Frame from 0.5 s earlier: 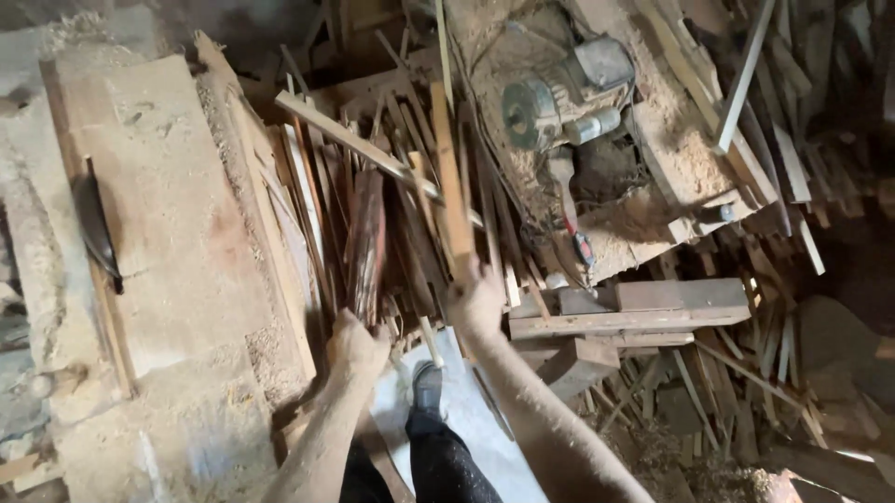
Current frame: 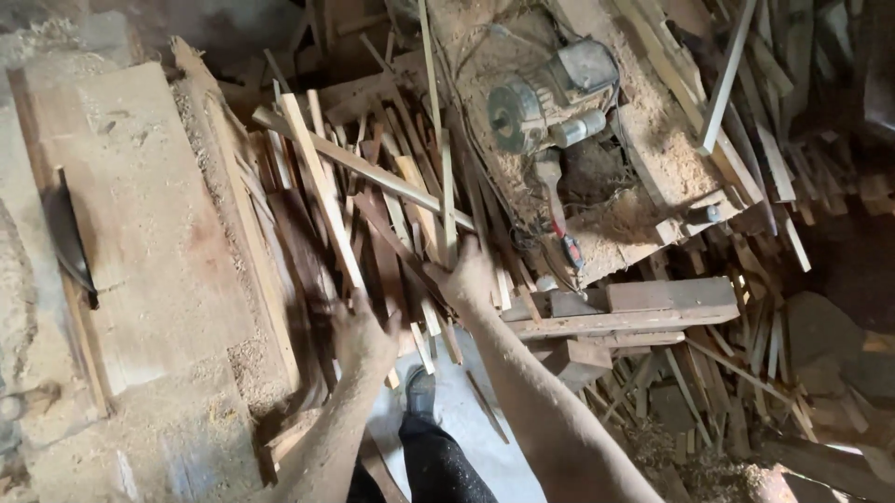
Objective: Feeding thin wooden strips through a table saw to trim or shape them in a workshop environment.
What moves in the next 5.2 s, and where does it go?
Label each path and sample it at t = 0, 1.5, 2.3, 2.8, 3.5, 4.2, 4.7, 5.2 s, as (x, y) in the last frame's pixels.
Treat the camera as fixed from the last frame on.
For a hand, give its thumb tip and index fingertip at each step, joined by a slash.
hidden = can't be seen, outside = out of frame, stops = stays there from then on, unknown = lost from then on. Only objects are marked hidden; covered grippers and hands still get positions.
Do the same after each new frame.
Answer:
cream wooden strip: (324, 196) (320, 222) (347, 223) (344, 232) stops
long orange-brown wooden strip: (399, 251) (392, 247) (392, 255) (349, 186) (299, 220) (306, 217) stops
thin pale yellow strip: hidden hidden hidden (418, 213) (385, 198) (374, 159) stops
reddish wooden strip: hidden hidden hidden hidden (438, 210) (391, 216) stops
left hand: (397, 315)/(357, 288) (386, 285)/(366, 285) (400, 284)/(377, 260) (425, 294)/(387, 279) (383, 302)/(360, 301) (419, 273)/(409, 274) (399, 287)/(381, 269) (422, 301)/(412, 277)
right hand: (426, 265)/(464, 242) (385, 309)/(399, 297) (414, 281)/(422, 272) (393, 335)/(399, 326) (423, 293)/(439, 290) (422, 301)/(426, 306) (456, 278)/(462, 277) (482, 260)/(490, 265)

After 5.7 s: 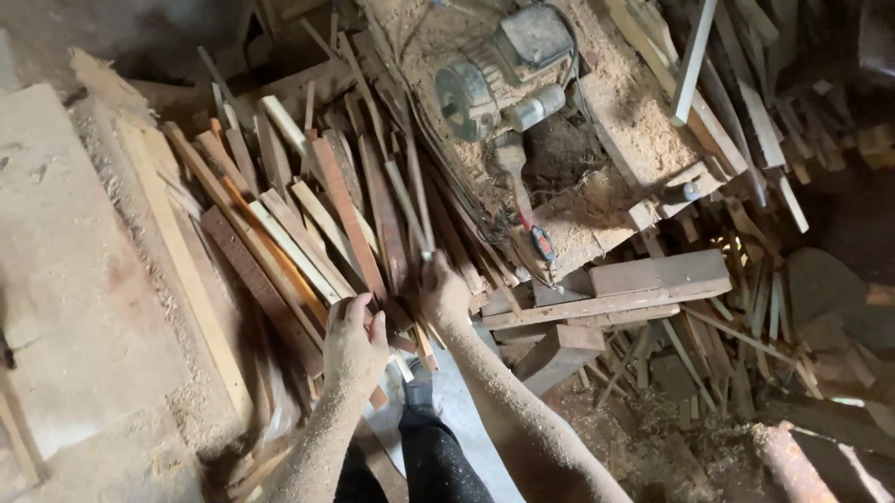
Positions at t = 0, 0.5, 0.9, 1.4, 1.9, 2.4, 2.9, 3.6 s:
left hand: (382, 318)/(370, 299) (311, 354)/(335, 342) outside/(191, 472) outside outside outside outside outside
right hand: (420, 273)/(429, 263) (276, 444)/(262, 384) outside/(151, 493) outside/(96, 484) outside/(95, 456) outside/(61, 491) outside/(61, 488) outside/(56, 482)

